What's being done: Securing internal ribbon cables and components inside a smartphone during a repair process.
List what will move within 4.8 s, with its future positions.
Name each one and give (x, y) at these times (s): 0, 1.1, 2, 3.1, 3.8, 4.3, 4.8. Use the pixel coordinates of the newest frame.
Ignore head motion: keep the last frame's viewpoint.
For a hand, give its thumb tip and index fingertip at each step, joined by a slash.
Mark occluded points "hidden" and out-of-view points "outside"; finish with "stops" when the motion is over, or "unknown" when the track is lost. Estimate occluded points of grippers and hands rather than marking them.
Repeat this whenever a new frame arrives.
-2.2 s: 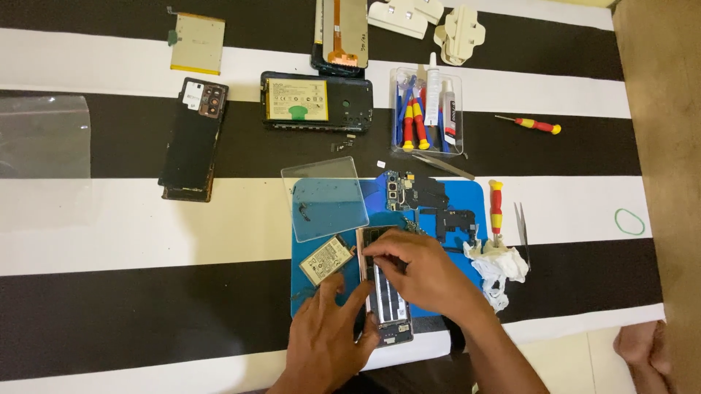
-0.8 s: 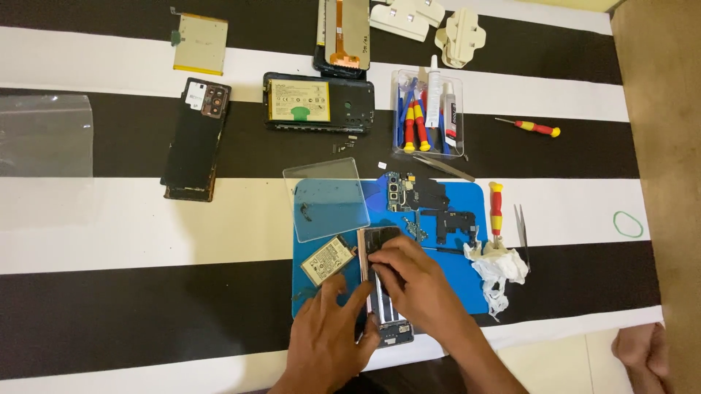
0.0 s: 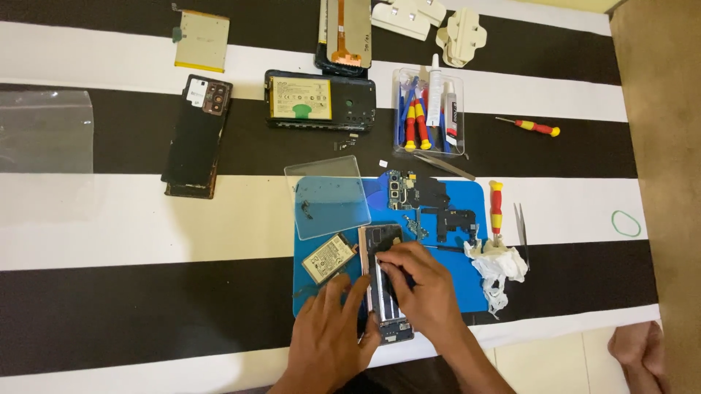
black ribbon cable: (386, 287) (384, 287) (382, 281) (392, 293) (407, 297) (393, 280) (381, 286)
left hand: (376, 317)/(365, 279) (376, 320)/(369, 283) (376, 318)/(369, 282) (382, 298)/(385, 305) (404, 303)/(409, 279) (388, 285)/(392, 266) (377, 284)/(379, 277)
right hand: (386, 267)/(378, 254) (385, 273)/(376, 255) (382, 265)/(372, 249) (395, 297)/(397, 301) (411, 302)/(412, 308) (399, 294)/(398, 283) (387, 299)/(386, 284)

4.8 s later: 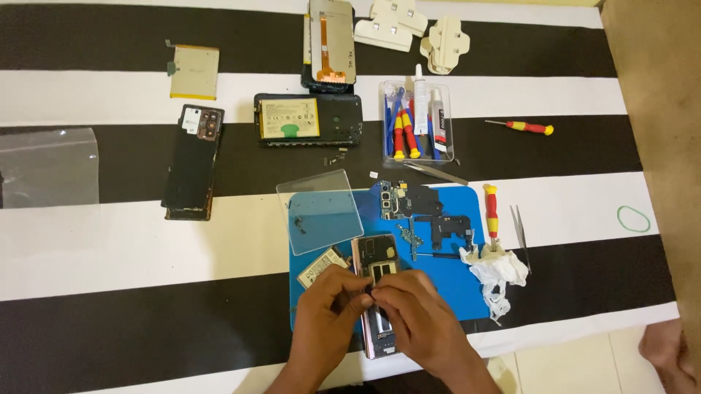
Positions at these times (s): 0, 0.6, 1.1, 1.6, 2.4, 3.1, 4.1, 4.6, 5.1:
left hand: (368, 294)/(370, 287) (344, 345)/(345, 301) (378, 268)/(378, 171) (349, 241)/(347, 169) (334, 292)/(341, 275) (343, 302)/(354, 282) (353, 305)/(360, 281) (350, 293)/(366, 274) (352, 280)/(363, 275)
right hand: (378, 309)/(375, 293) (383, 287)/(384, 281) (381, 285)/(383, 275) (379, 294)/(377, 278) (370, 287)/(370, 279) (376, 295)/(368, 272) (372, 307)/(369, 279) (393, 304)/(391, 288) (392, 352)/(386, 328)

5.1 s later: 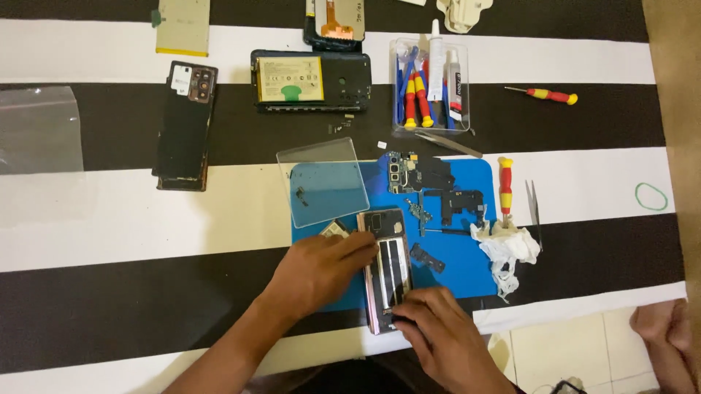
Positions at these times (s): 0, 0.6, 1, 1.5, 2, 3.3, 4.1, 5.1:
right hand: (400, 331)/(394, 307) (390, 334)/(390, 312) (390, 336)/(387, 321) (386, 333)/(388, 314) (388, 339)/(388, 319) (404, 335)/(402, 316) (396, 337)/(399, 313) (362, 342)/(373, 262)

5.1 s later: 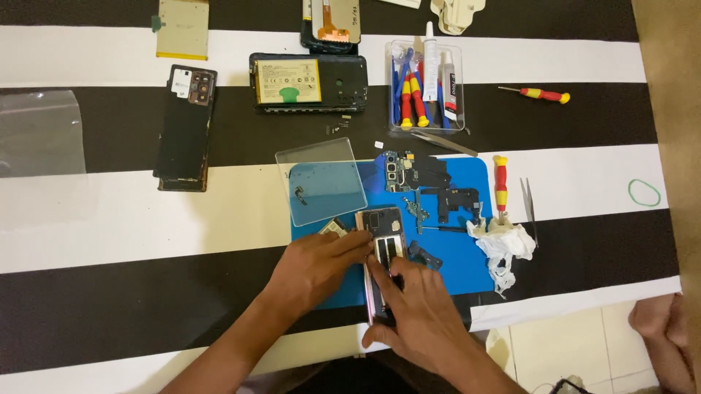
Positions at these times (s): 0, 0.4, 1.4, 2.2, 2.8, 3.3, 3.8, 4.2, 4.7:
slim metal tweezers: (528, 204) (528, 204) (528, 204) (528, 204) (528, 204) (540, 211) (414, 279) (418, 279) (418, 270)
left hand: (348, 257)/(368, 248) (355, 259)/(368, 246) (349, 260)/(372, 250) (370, 272)/(372, 258) (386, 300)/(376, 255) (384, 298)/(374, 254) (377, 297)/(373, 254) stops
right hand: (361, 338)/(371, 259) (361, 339)/(372, 264) (363, 347)/(373, 275) (363, 370)/(376, 305) (494, 244)/(497, 237) (541, 210)/(541, 206) (403, 283)/(407, 277) (398, 276)/(393, 274) (396, 268)/(395, 274)

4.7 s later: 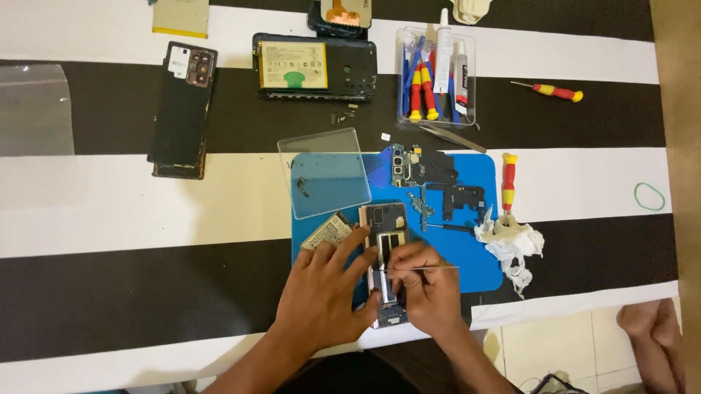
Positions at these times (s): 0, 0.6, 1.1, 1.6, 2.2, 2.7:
slim metal tweezers: (423, 268) (421, 293) (426, 308) (428, 317) (435, 334) (437, 325)
left hand: (379, 294)/(375, 251) (378, 294)/(373, 251) (379, 287)/(373, 251) (380, 297)/(372, 255) (380, 300)/(374, 254) (383, 314)/(375, 251)
right hand: (399, 264)/(398, 271) (396, 279)/(393, 284) (403, 296)/(398, 304) (404, 304)/(399, 311) (410, 317)/(408, 328) (420, 315)/(420, 323)

